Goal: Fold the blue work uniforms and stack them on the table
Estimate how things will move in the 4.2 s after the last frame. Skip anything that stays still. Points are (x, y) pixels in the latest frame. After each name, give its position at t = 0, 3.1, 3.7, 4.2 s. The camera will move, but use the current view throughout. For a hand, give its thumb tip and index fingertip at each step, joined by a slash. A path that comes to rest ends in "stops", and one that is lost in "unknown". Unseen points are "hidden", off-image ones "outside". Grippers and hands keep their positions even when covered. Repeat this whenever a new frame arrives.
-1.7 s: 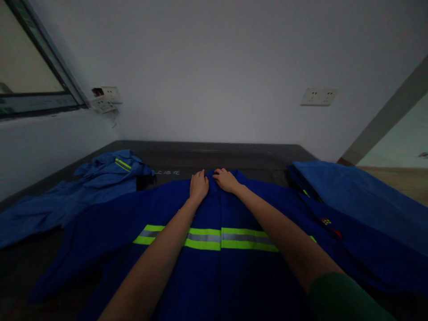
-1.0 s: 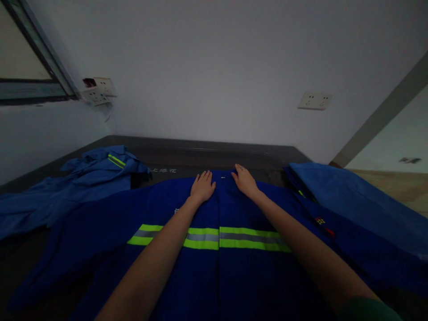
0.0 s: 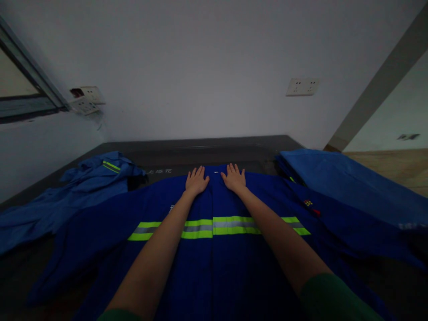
dark blue work shirt with reflective stripes: (214, 243) (214, 228) (210, 226) hidden
left hand: (208, 177)/(205, 168) (97, 197)/(88, 189) (94, 189)/(88, 192) unknown
right hand: (222, 173)/(228, 166) (188, 196)/(192, 183) unknown

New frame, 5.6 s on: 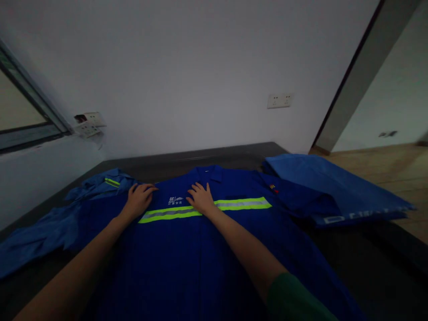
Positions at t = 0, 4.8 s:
dark blue work shirt with reflective stripes: (204, 234) (211, 256)
left hand: (151, 196)/(158, 191) outside
right hand: (186, 198)/(187, 192) (143, 312)/(144, 300)

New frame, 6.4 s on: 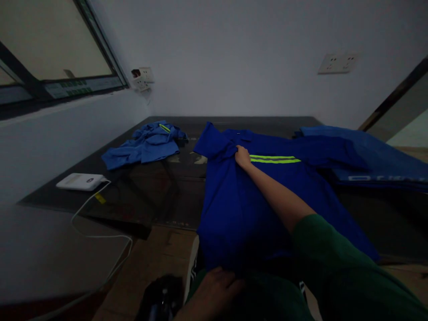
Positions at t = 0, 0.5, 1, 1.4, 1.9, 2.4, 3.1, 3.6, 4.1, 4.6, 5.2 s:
dark blue work shirt with reflective stripes: (261, 189) (261, 188) (256, 186) (254, 185) (255, 186) (257, 188) (259, 180) stops
left hand: (234, 291)/(244, 285) (235, 281)/(246, 270) (214, 156)/(217, 149) (217, 148)/(218, 147) (221, 135)/(220, 135) (215, 133)/(215, 134) (229, 189)/(229, 174) (229, 206)/(232, 182) (219, 173)/(217, 162) (239, 225)/(235, 198) (226, 208)/(234, 196)
right hand: (238, 151)/(234, 149) (232, 149)/(223, 138) unknown

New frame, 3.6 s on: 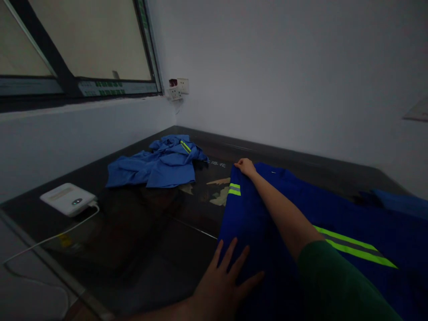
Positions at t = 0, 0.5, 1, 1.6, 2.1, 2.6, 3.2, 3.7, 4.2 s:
dark blue work shirt with reflective stripes: (294, 250) (292, 249) (295, 258) (295, 258) (291, 268) (281, 263) (292, 252) (296, 256) (308, 268)
left hand: outside/(266, 274) (245, 241)/(242, 216) outside outside (245, 193)/(245, 183) (239, 182)/(236, 174) (247, 162)/(244, 165) (247, 170)/(245, 170) (244, 186)/(242, 179)
right hand: (235, 164)/(237, 166) (233, 168)/(235, 167) (227, 181)/(228, 174) (264, 203)/(259, 195) (308, 223)/(294, 212) (314, 240)/(299, 226) (306, 275)/(281, 254) outside/(257, 285) (279, 312)/(258, 285)

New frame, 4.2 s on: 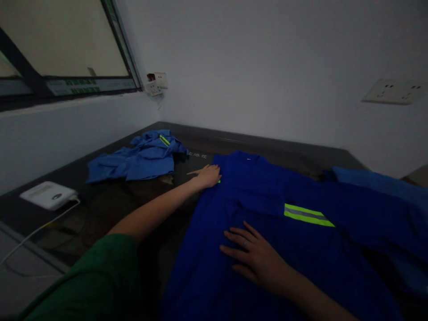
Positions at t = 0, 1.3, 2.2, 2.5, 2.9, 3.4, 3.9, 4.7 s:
dark blue work shirt with reflective stripes: (261, 232) (267, 270) (263, 259) (268, 261) (267, 262) (263, 255) (263, 257) (259, 234)
left hand: (220, 173)/(220, 167) outside outside outside/(173, 315) outside outside unknown
right hand: (234, 267)/(219, 249) (185, 235)/(177, 232) (182, 237)/(183, 237) (182, 237)/(183, 236) (182, 237)/(184, 236) (182, 237)/(183, 236) (190, 230)/(187, 222) (259, 214)/(250, 212)

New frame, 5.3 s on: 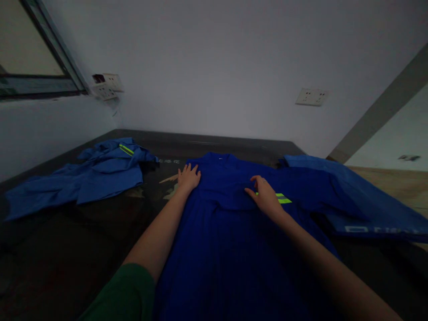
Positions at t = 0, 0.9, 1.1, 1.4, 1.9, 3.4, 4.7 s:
dark blue work shirt with reflective stripes: (235, 223) (236, 225) (235, 222) (231, 217) (233, 211) (230, 213) (235, 223)
right hand: (244, 191)/(246, 183) (242, 192)/(233, 186) (223, 208)/(208, 201) (251, 196)/(246, 190) (253, 196)/(252, 192) (246, 205)/(244, 201) (207, 202)/(201, 197)

